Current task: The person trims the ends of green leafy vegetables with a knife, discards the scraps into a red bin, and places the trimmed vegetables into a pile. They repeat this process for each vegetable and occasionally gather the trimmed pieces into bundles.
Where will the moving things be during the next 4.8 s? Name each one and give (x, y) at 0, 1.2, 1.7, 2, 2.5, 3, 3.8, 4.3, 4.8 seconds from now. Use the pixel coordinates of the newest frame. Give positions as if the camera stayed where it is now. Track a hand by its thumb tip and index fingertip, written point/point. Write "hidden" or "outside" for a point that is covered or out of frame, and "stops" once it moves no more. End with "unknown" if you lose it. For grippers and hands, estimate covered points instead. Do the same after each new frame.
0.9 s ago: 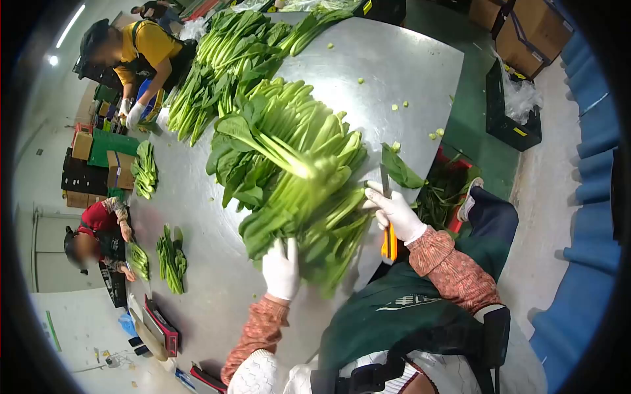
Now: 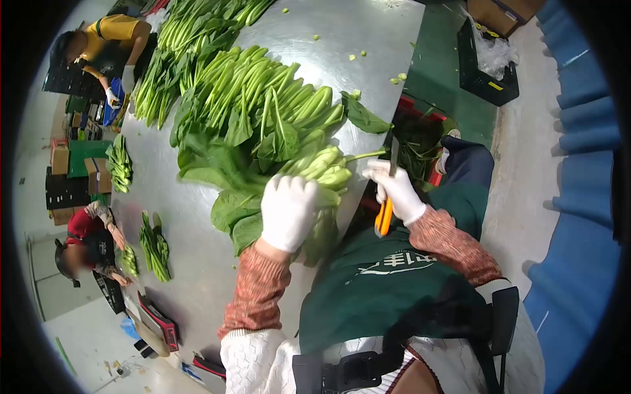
orange-handled knife: (388, 189) (333, 210) (361, 197) (357, 232) (419, 159) (365, 184) (368, 190) (361, 226) hidden
bunch of leafy greens: (281, 182) (297, 187) stops
leafy vegetable with thick pale stem: hidden (310, 221) (320, 228) (330, 242) (303, 233) (326, 205) (323, 217) (325, 234) (198, 268)
left hand: (305, 197)/(312, 184) (317, 223)/(307, 209) (329, 232)/(324, 223) (334, 245)/(333, 223) (308, 233)/(306, 221) (329, 199)/(322, 182) (337, 215)/(328, 192) (340, 244)/(333, 225) (140, 297)/(130, 275)
right hand: (372, 172)/(367, 166) (337, 209)/(332, 196) (350, 200)/(344, 193) (346, 242)/(332, 229) (410, 164)/(414, 158) (362, 185)/(357, 176) (346, 200)/(351, 206) (348, 236)/(357, 228) (401, 149)/(401, 139)

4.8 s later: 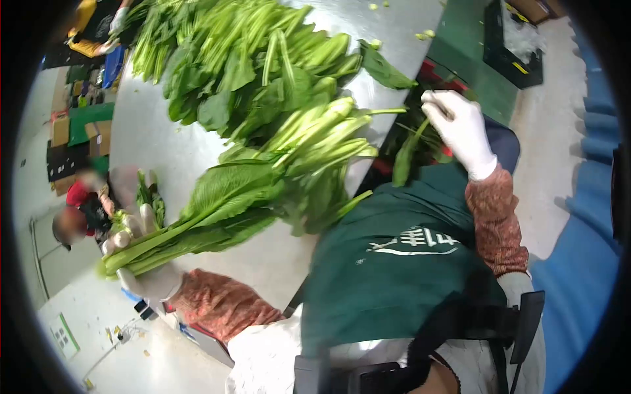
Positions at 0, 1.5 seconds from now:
leafy vegetable with thick pale stem: (182, 234) (298, 204)
left hand: (120, 271)/(108, 248) (311, 185)/(304, 155)
right hand: (428, 108)/(429, 97) (342, 147)/(345, 140)

